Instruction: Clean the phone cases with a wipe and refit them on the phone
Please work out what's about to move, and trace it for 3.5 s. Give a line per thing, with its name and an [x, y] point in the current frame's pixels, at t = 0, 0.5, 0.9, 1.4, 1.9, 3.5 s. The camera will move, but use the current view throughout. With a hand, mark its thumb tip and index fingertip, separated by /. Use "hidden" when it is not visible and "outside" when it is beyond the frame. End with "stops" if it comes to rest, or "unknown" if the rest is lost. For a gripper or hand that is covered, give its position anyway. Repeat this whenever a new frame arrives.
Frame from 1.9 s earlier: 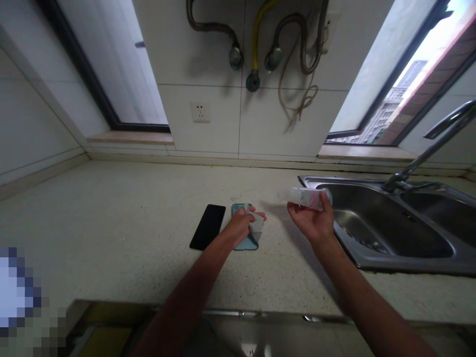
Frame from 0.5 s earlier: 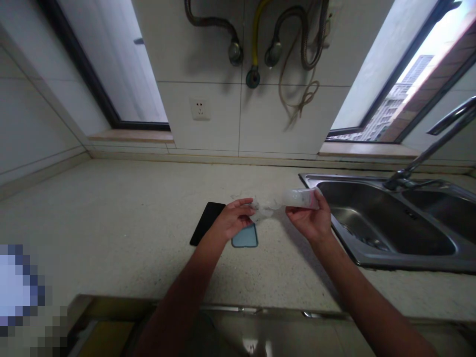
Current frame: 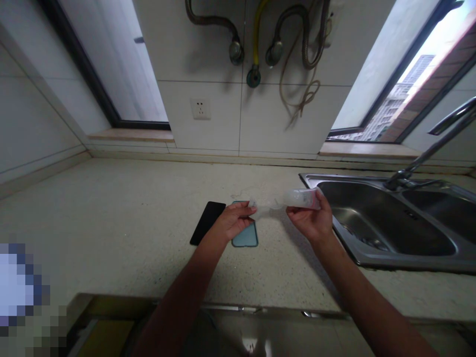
white wipe: [263, 208] [259, 207] [251, 207] [258, 214] [259, 217] [259, 212]
clear bottle with pink label: [300, 199] [300, 199] [299, 199] [315, 202] [282, 213] hidden
left hand: [257, 211]/[256, 205] [256, 203]/[250, 203] [242, 200]/[247, 198] [253, 207]/[258, 201] [253, 202]/[263, 204] [241, 196]/[262, 200]
right hand: [316, 191]/[311, 192] [316, 191]/[312, 192] [316, 190]/[312, 192] [302, 206]/[314, 193] [275, 229]/[281, 204] unknown

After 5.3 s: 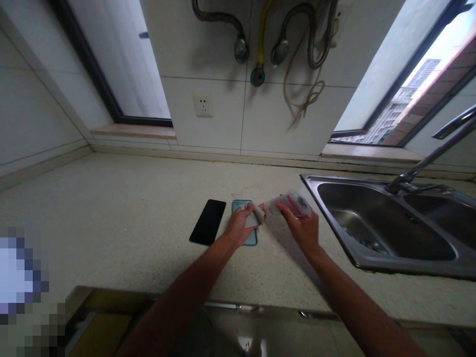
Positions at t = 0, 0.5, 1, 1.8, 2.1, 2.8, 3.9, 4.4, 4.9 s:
light blue cartoon phone case: [244, 222] [244, 222] [244, 222] [244, 222] [244, 222] [245, 225] [258, 229] [258, 236] [246, 220]
white wipe: [254, 215] [261, 215] [263, 219] [266, 223] [271, 219] [272, 222] hidden [255, 210] [244, 235]
clear bottle with pink label: [286, 206] [315, 197] [314, 203] stops
left hand: [254, 203]/[254, 206] [256, 205]/[261, 206] [257, 201]/[269, 211] [259, 202]/[265, 225] [249, 201]/[250, 212] [240, 211]/[239, 209] [245, 197]/[268, 206] [245, 198]/[271, 207] [226, 193]/[249, 198]
right hand: [279, 206]/[284, 203] [305, 194]/[312, 198] [331, 189]/[342, 183] [267, 213]/[264, 219] [279, 205]/[278, 207] [275, 209]/[274, 213] unknown

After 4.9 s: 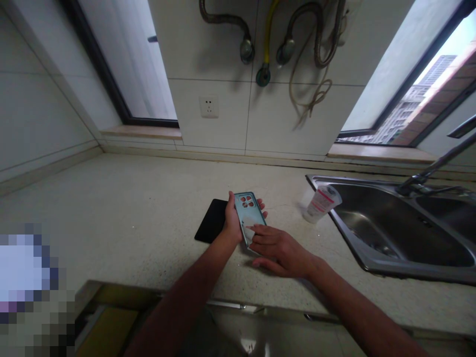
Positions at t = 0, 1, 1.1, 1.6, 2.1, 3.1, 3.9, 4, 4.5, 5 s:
light blue cartoon phone case: [251, 219] [264, 234] [265, 234] [266, 241] [267, 233] [257, 219] [245, 213] [245, 213] [254, 221] [261, 233]
white wipe: [249, 234] [266, 211] [269, 209] [267, 209] [266, 210] [250, 240] [262, 210] [261, 213] [278, 211] [270, 208]
left hand: [231, 193]/[253, 197] [253, 199]/[276, 206] [255, 199]/[278, 208] [261, 203]/[286, 215] [255, 199]/[278, 211] [241, 193]/[270, 205] [235, 192]/[254, 192] [239, 192]/[256, 195] [258, 205]/[253, 202] [257, 198]/[270, 205]
right hand: [254, 264]/[243, 255] [262, 229]/[264, 209] [263, 226]/[264, 209] [267, 224]/[257, 210] [272, 219]/[265, 215] [259, 248]/[247, 254] [276, 217]/[275, 221] [274, 217]/[274, 221] [283, 206]/[284, 208] [273, 210]/[271, 208]

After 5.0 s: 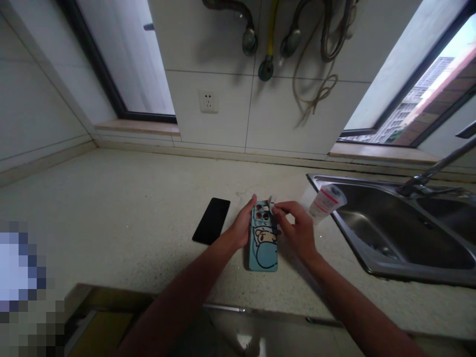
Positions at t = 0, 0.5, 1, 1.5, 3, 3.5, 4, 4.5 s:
light blue cartoon phone case: [263, 235] [257, 231] [263, 237] [256, 225] [265, 245] [255, 226] [253, 224] [261, 234]
white wipe: [272, 208] [264, 217] [256, 226] [245, 257] [259, 212] [243, 246] [246, 251] [252, 215]
left hand: [258, 197]/[272, 205] [242, 192]/[261, 195] [248, 193]/[269, 198] [240, 191]/[259, 195] [251, 199]/[278, 212] [243, 192]/[262, 198] [235, 191]/[256, 195] [244, 194]/[273, 199]
right hand: [275, 210]/[273, 209] [263, 232]/[261, 235] [260, 229]/[254, 225] [252, 261]/[249, 266] [267, 219]/[257, 215] [255, 257]/[243, 257] [253, 266]/[245, 266] [258, 224]/[248, 220]

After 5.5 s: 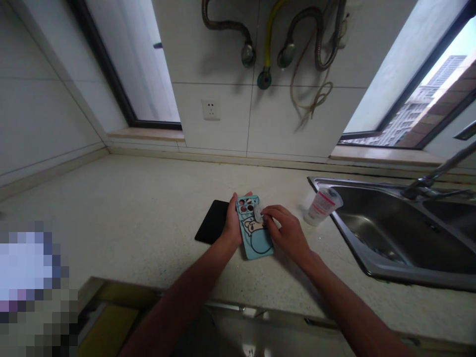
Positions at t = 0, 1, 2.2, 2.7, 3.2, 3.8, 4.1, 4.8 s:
light blue cartoon phone case: [254, 227] [246, 227] [255, 225] [253, 218] [249, 208] [251, 204] stops
white wipe: [259, 213] [249, 250] [254, 252] [259, 240] [269, 215] [260, 230] stops
left hand: [237, 194]/[251, 193] [244, 201]/[238, 198] [254, 206]/[248, 201] [255, 210]/[252, 203] [246, 201]/[247, 196] [247, 197]/[244, 190] [250, 198]/[243, 192] [248, 199]/[248, 195]
right hand: [267, 216]/[260, 216] [251, 249]/[249, 249] [264, 254]/[253, 252] [268, 242]/[259, 240] [276, 219]/[279, 224] [263, 227]/[264, 229] [265, 223]/[269, 228] [267, 223]/[269, 223]

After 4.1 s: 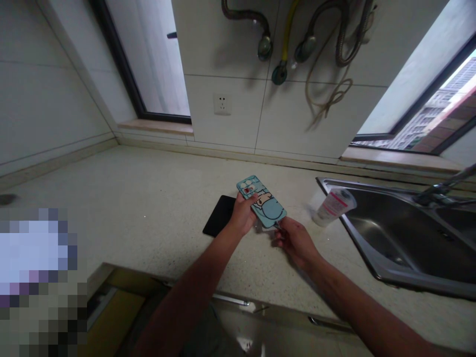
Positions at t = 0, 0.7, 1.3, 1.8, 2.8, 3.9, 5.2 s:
light blue cartoon phone case: [262, 201] [263, 203] [266, 205] [262, 209] [269, 212] [271, 219] [280, 234]
white wipe: [269, 228] [270, 227] [275, 228] [290, 210] [279, 218] [292, 211] [291, 212]
left hand: [260, 195]/[253, 188] [257, 196]/[257, 192] [260, 197]/[265, 195] [260, 200]/[259, 193] [275, 200]/[278, 206] [287, 219]/[268, 195] [277, 217]/[275, 214]
right hand: [275, 220]/[278, 226] [277, 220]/[279, 220] [274, 226]/[274, 225] [299, 208]/[298, 210] [278, 217]/[278, 220] [293, 208]/[294, 212] [301, 207]/[296, 207]

